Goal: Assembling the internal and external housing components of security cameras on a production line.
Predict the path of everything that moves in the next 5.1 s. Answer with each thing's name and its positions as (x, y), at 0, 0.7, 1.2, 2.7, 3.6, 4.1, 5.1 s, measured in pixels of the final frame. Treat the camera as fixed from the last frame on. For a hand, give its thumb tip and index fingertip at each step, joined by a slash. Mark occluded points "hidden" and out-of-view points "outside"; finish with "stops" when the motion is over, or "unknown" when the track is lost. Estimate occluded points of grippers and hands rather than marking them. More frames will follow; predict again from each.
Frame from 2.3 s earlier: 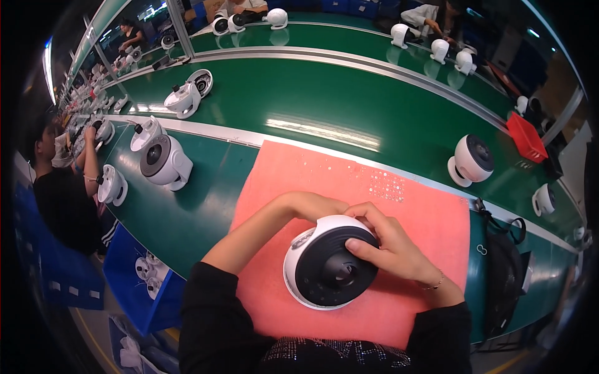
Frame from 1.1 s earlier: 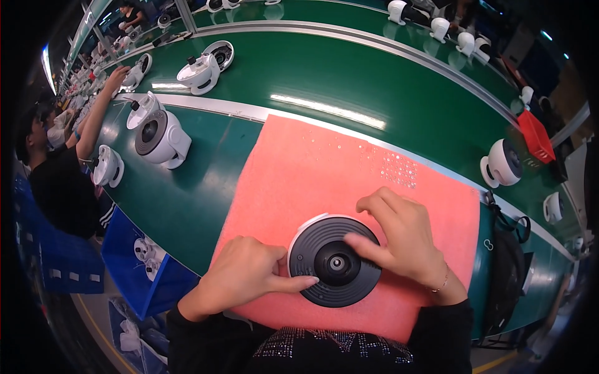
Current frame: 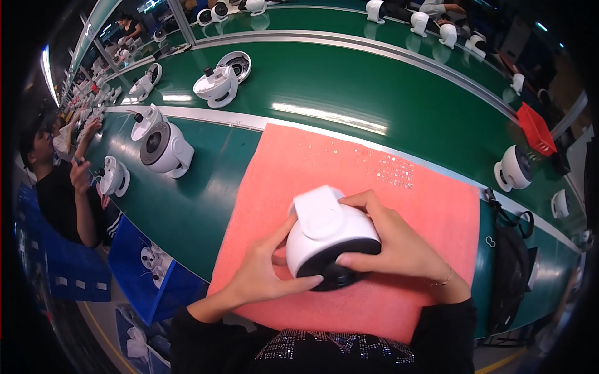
white dome security camera with black face: (331, 239) (351, 187) (359, 155) (438, 126) (464, 128) (487, 137) (487, 137)
white dome security camera with black face: (221, 81) (221, 81) (221, 81) (254, 74) (330, 78) (344, 109) (230, 264)
left hand: (319, 280)/(308, 216) (302, 218)/(308, 146) (303, 147)/(329, 139) (241, 85)/(230, 89) (260, 62)/(279, 70) (268, 63)/(298, 80) (353, 211)/(354, 216)
right hand: (338, 257)/(345, 209) (353, 244)/(377, 155) (340, 211)/(395, 136) (354, 167)/(343, 165) (470, 137)/(460, 136) (448, 142)/(453, 124) (362, 269)/(349, 226)

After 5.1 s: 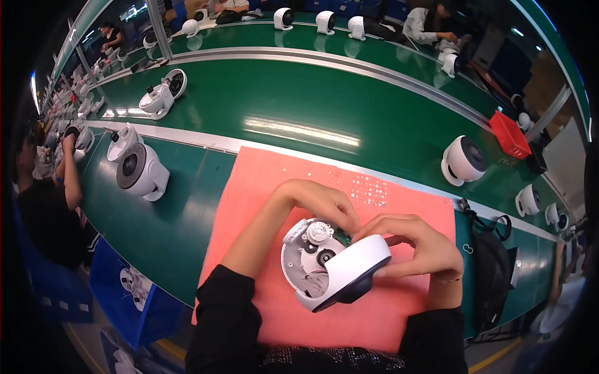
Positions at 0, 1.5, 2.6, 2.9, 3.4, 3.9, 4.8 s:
white dome security camera with black face: (329, 264) (302, 248) (310, 250) (334, 239) (429, 214) (409, 193) (477, 222)
left hand: (354, 230)/(353, 235) (284, 276)/(256, 281) (281, 271)/(266, 265) (301, 278)/(278, 214) (273, 225)/(285, 177) (264, 188)/(291, 166) (236, 195)/(277, 153)
right hand: (375, 275)/(359, 241) (324, 214)/(349, 230) (315, 230)/(321, 200) (318, 247)/(325, 198) (342, 243)/(358, 152) (328, 237)/(374, 151) (322, 257)/(383, 160)

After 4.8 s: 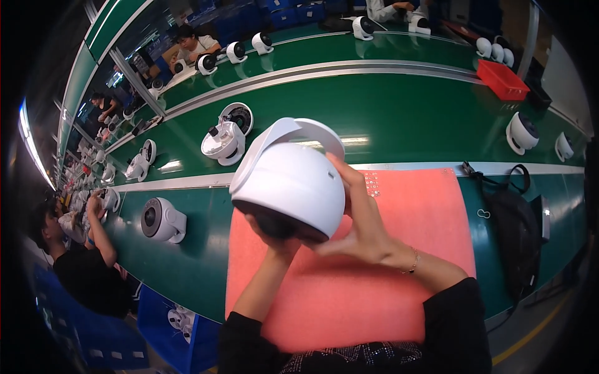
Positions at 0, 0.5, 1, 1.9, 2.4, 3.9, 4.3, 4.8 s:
white dome security camera with black face: (288, 182) (379, 129) (404, 123) stops
white dome security camera with black face: (227, 136) (227, 136) (249, 131) (286, 169) (295, 178) (294, 214) (296, 215) (300, 217)
left hand: (236, 214)/(266, 173) (248, 146)/(238, 149) (228, 145)/(227, 147) (238, 155)/(246, 161) (241, 161)/(258, 168) (322, 255)/(306, 231) (321, 253)/(305, 232) (325, 257)/(321, 234)
right hand: (309, 246)/(333, 153) (387, 129)/(378, 136) (347, 171)/(341, 170) (365, 189)/(348, 178) (369, 187)/(366, 184) (358, 236)/(352, 211) (356, 237)/(349, 210) (361, 251)/(353, 220)

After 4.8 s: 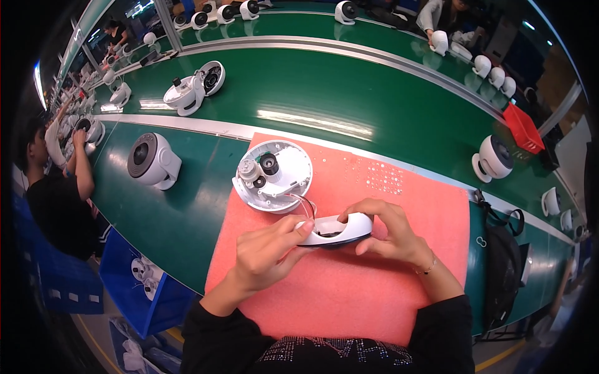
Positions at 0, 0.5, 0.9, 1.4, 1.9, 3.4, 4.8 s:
white dome security camera with black face: (296, 194) (298, 193) (299, 196) (304, 198) (313, 190) (320, 256) (262, 248)
left hand: (307, 247)/(311, 220) (305, 246)/(315, 222) (304, 248)/(299, 214) (306, 248)/(292, 224) (261, 211)/(238, 184) (294, 280)/(274, 271) (256, 262)/(228, 262)
right hand: (349, 251)/(351, 213) (345, 255)/(349, 215) (344, 248)/(345, 213) (348, 243)/(347, 188) (362, 207)/(352, 177) (337, 223)/(356, 230) (285, 276)/(262, 253)

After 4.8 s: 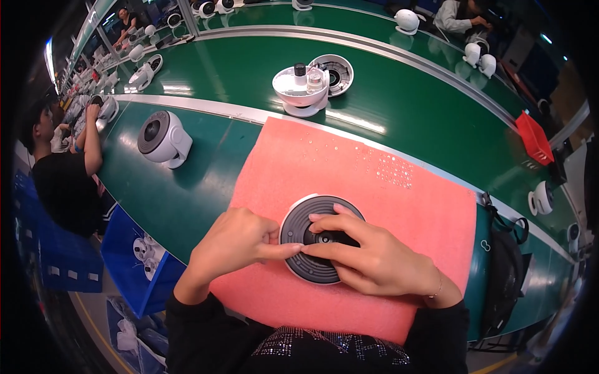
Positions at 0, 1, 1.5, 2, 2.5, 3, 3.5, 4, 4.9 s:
white dome security camera with black face: (323, 238) (260, 110) (418, 96) (472, 138) (502, 161) stops
white dome security camera with black face: (311, 84) (311, 84) (311, 84) (372, 102) (357, 111) (356, 234) (364, 246) (359, 270) (357, 262)
left hand: (299, 251)/(267, 250) (257, 187)/(275, 128) (318, 90)/(346, 95) (364, 110)/(347, 108) (303, 96)/(314, 103) (336, 186)/(341, 194) (332, 245)/(317, 194) (310, 262)/(306, 240) (332, 276)/(296, 266)
right hand: (332, 265)/(315, 242) (310, 210)/(342, 114) (383, 145)/(414, 100) (471, 141)/(455, 146) (419, 159)/(421, 138) (416, 244)/(411, 199) (380, 229)/(372, 204) (372, 267)/(382, 233) (372, 224)/(390, 232)

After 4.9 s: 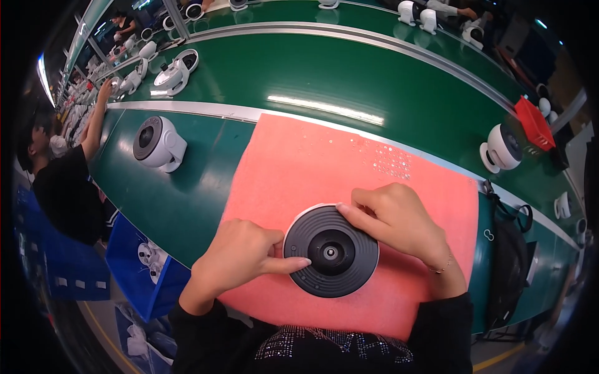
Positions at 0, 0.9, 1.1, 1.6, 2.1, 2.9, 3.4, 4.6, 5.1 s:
white dome security camera with black face: (330, 251) (331, 250) (331, 249) (338, 248) (364, 225) (384, 139) (446, 119) (467, 116) (467, 116)
left hand: (305, 265)/(271, 255) (301, 267)/(271, 252) (304, 266)/(273, 252) (304, 258)/(290, 249) (322, 261)/(297, 183) (288, 128)/(312, 115) (337, 172)/(346, 177) (329, 175)/(331, 192) (314, 153)/(320, 159)
right hand: (344, 209)/(368, 219) (338, 281)/(299, 257) (339, 273)/(296, 235) (339, 219)/(345, 193) (336, 246)/(355, 158) (356, 176)/(385, 119) (454, 122)/(439, 125) (337, 200)/(330, 177) (333, 195)/(327, 176)

